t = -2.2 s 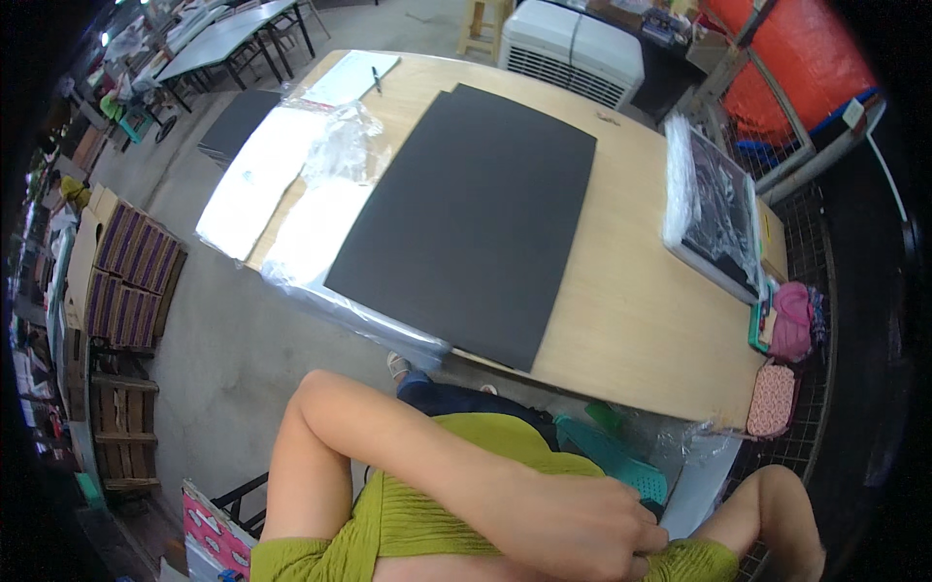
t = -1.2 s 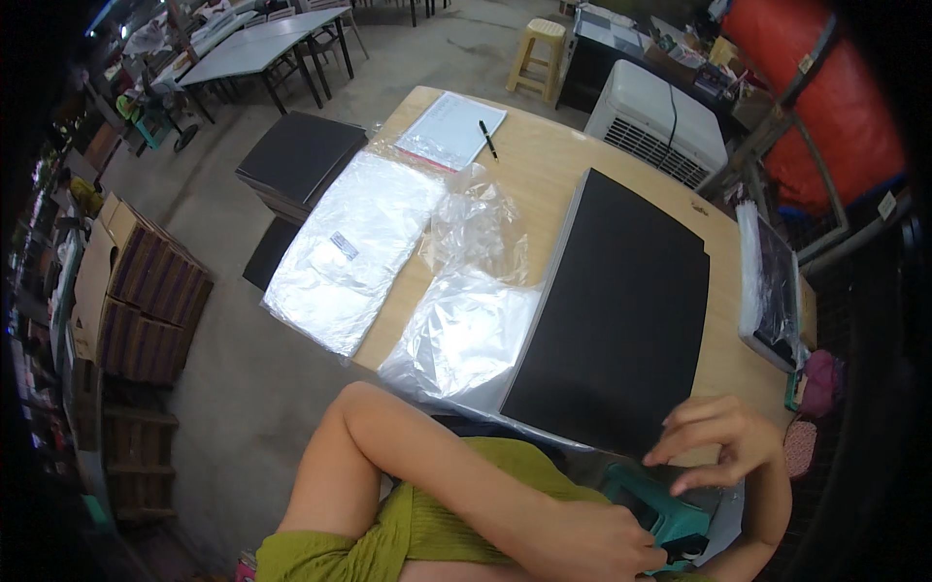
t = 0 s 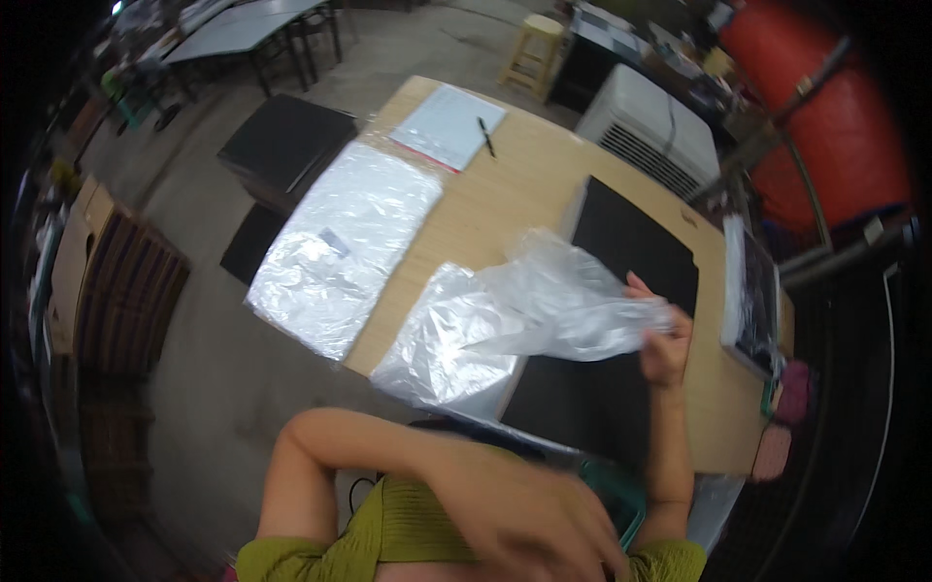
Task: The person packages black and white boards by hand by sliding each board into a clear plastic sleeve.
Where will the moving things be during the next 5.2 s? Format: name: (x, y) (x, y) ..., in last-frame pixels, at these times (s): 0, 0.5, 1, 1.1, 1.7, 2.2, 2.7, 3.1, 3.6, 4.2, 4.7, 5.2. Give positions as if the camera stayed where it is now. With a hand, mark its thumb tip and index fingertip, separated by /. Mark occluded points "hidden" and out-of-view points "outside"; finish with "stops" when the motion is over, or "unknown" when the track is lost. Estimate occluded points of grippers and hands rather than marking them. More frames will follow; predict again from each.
clear plastic sleeve: (561, 301) (664, 474) (619, 473) (624, 492) (657, 531) (682, 418) (616, 405) (614, 378) (622, 388) (611, 382) stops
left hand: outside/(591, 580) (530, 490)/(530, 485) (575, 511)/(568, 501) (580, 515)/(577, 501) (634, 513)/(646, 468) (693, 477)/(720, 428) (750, 404)/(706, 402) (685, 437)/(684, 386) (741, 401)/(733, 384) (753, 383)/(744, 365) (773, 385)/(767, 347) (772, 394)/(776, 356)
right hand: (644, 333)/(645, 322) (693, 513)/(692, 490) (624, 544)/(625, 539) (624, 561)/(619, 554) (689, 503)/(687, 496) (786, 394)/(787, 384) (741, 418)/(760, 381) (745, 396)/(745, 393) (742, 407)/(745, 396) (753, 380)/(751, 370) (764, 375)/(764, 365) (787, 368)/(792, 352)

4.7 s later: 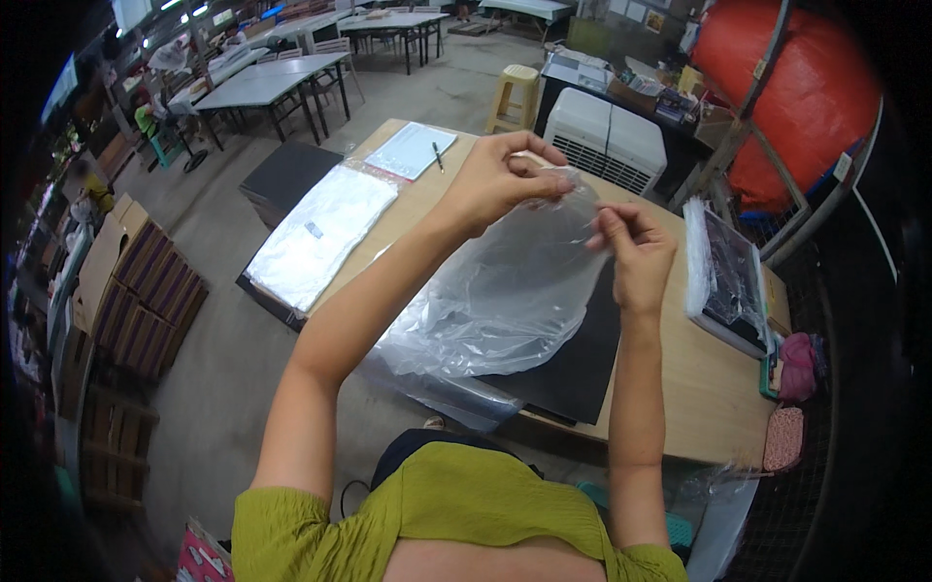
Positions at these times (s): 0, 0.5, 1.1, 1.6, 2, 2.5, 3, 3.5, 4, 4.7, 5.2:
clear plastic sleeve: (502, 291) (490, 292) (555, 240) (541, 220) (500, 257) (485, 264) (543, 373) (465, 351) (515, 364) (555, 366) (513, 375)
black and white board: (539, 320) (539, 320) (539, 320) (539, 320) (539, 320) (539, 320) (539, 320) (539, 320) (539, 320) (539, 320) (543, 273)
left hand: (570, 185)/(562, 166) (574, 193)/(573, 169) (457, 98)/(456, 101) (532, 107)/(527, 93) (500, 173)/(494, 154) (502, 206)/(491, 165) (442, 311)/(453, 325) (423, 285)/(443, 298) (463, 365)/(469, 368) (424, 309)/(432, 312) (436, 326)/(429, 307)
right hand: (604, 212)/(598, 203) (607, 182)/(608, 169) (732, 208)/(735, 206) (650, 174)/(679, 133) (553, 168)/(550, 150) (552, 181)/(550, 180) (619, 388)/(607, 377) (652, 457)/(637, 455) (681, 497)/(674, 492) (695, 413)/(696, 395) (611, 402)/(618, 393)

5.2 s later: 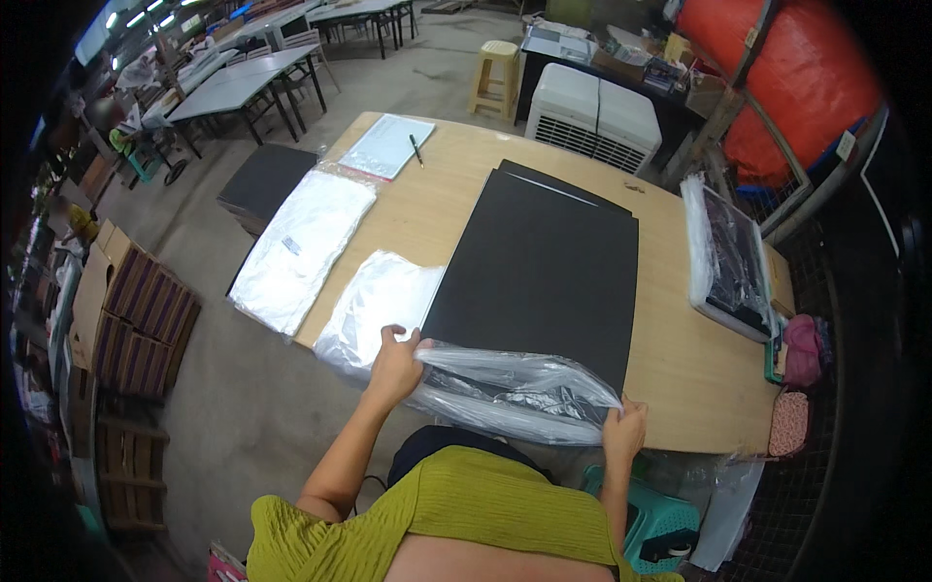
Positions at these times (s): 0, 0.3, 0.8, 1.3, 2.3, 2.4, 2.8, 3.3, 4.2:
clear plastic sleeve: (513, 393) (522, 367) (648, 106) (649, 103) (636, 142) (610, 138) (645, 119) (596, 160) (539, 344)
black and white board: (539, 284) (533, 289) (613, 190) (597, 213) (608, 209) (588, 201) (613, 197) (586, 190) (538, 348)
left hand: (428, 350)/(419, 328) (399, 288)/(415, 223) (358, 29)/(415, 23) (426, 77)/(430, 51) (396, 5)/outside (386, 1)/outside outside (407, 157)/(415, 148) (383, 397)/(400, 356)
right hand: (617, 411)/(623, 400) (690, 410)/(690, 389) (859, 276)/(853, 261) (812, 271)/(854, 252) (895, 208)/(869, 182) unknown

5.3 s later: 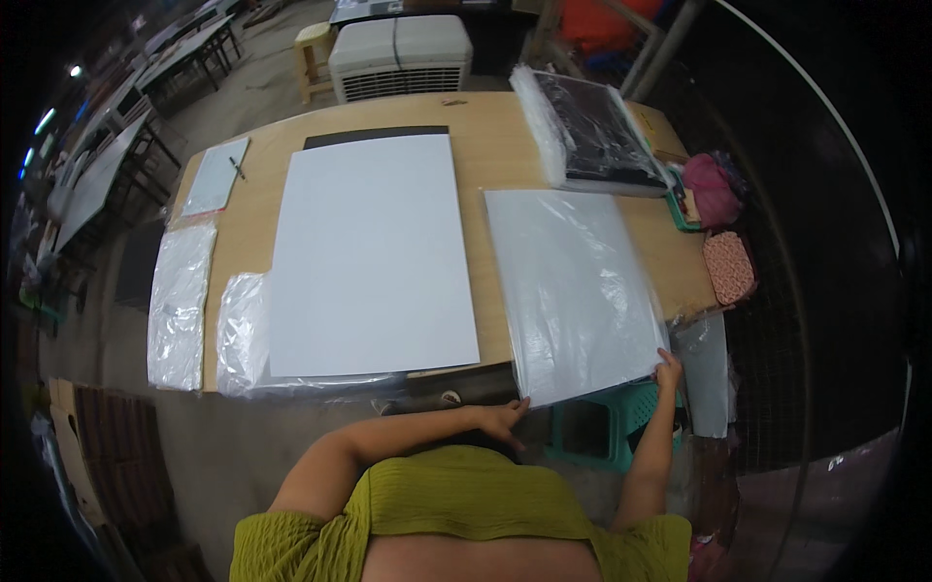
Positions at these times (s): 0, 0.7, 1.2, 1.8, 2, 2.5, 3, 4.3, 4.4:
clear plastic sleeve: (571, 291) (548, 270) stops
black and white board: (571, 294) (548, 270) stops
clear plastic sleeve: (245, 332) (271, 324) (248, 328) (245, 326) (250, 328) (260, 341) (248, 332) (227, 315) (297, 325)
left hand: (520, 448)/(530, 396) (240, 296)/(242, 294) (232, 285)/(227, 281) (224, 274)/(213, 261) (231, 272)/(231, 275) (248, 382)/(243, 335) (241, 265)/(232, 266) (150, 344)/(185, 330) (177, 364)/(204, 346)
right hand: (660, 369)/(660, 348) (341, 240)/(328, 235) (249, 268)/(246, 260) (244, 257)/(248, 253) (247, 248)/(250, 247) (249, 241)/(249, 241) (249, 254)/(251, 241) (390, 217)/(354, 217) (428, 239)/(389, 236)

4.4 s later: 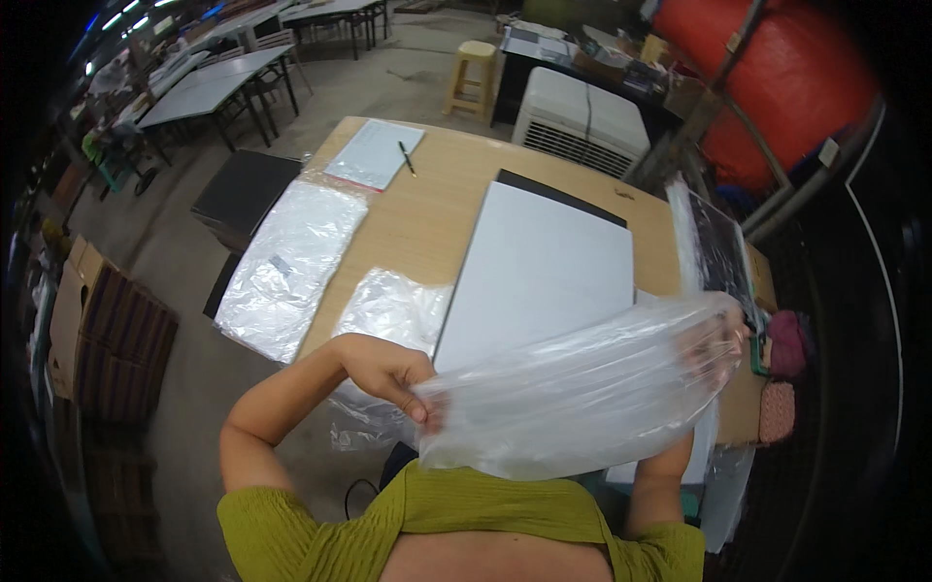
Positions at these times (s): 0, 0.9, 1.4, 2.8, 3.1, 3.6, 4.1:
clear plastic sleeve: (575, 393) (628, 438) (547, 380) (525, 424) (541, 435) (661, 473) (648, 170)
black and white board: (542, 276) (542, 276) (542, 276) (534, 306) (542, 316) (589, 340) (571, 299)
left hand: (385, 382)/(423, 370) (386, 237)/(435, 209) (363, 208)/(382, 206) (416, 377)/(410, 353) (430, 392)/(429, 359) (420, 370)/(458, 287) (452, 91)/(451, 80)
right hand: (705, 364)/(683, 352) (699, 463)/(678, 466) (646, 452)/(614, 459) (607, 434)/(615, 419) (618, 433)/(627, 420) (703, 433)/(716, 413) (755, 256)/(776, 220)

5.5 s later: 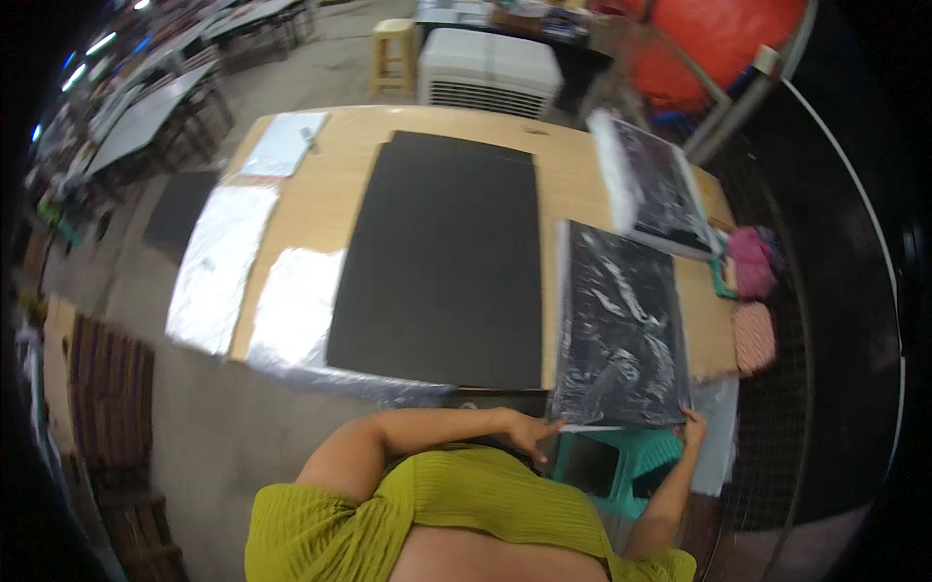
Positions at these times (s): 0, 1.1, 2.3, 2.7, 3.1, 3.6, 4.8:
clear plastic sleeve: (296, 308) (296, 307) (424, 367) (364, 295) (456, 323) (455, 377) (441, 196)
black and white board: (444, 259) (444, 259) (444, 259) (444, 259) (444, 259) (448, 256) (430, 298)
left hand: (546, 461)/(569, 424) (295, 256)/(289, 246) (267, 353)/(300, 361) (227, 204)/(234, 198) (349, 293)/(345, 294) (358, 343)/(350, 316) (338, 225)/(335, 195)
right hand: (689, 427)/(686, 415) (312, 246)/(311, 243) (540, 358)/(512, 349) (596, 416)/(578, 412) (579, 341)/(583, 350) (564, 388)/(567, 372) (572, 259)/(564, 228)

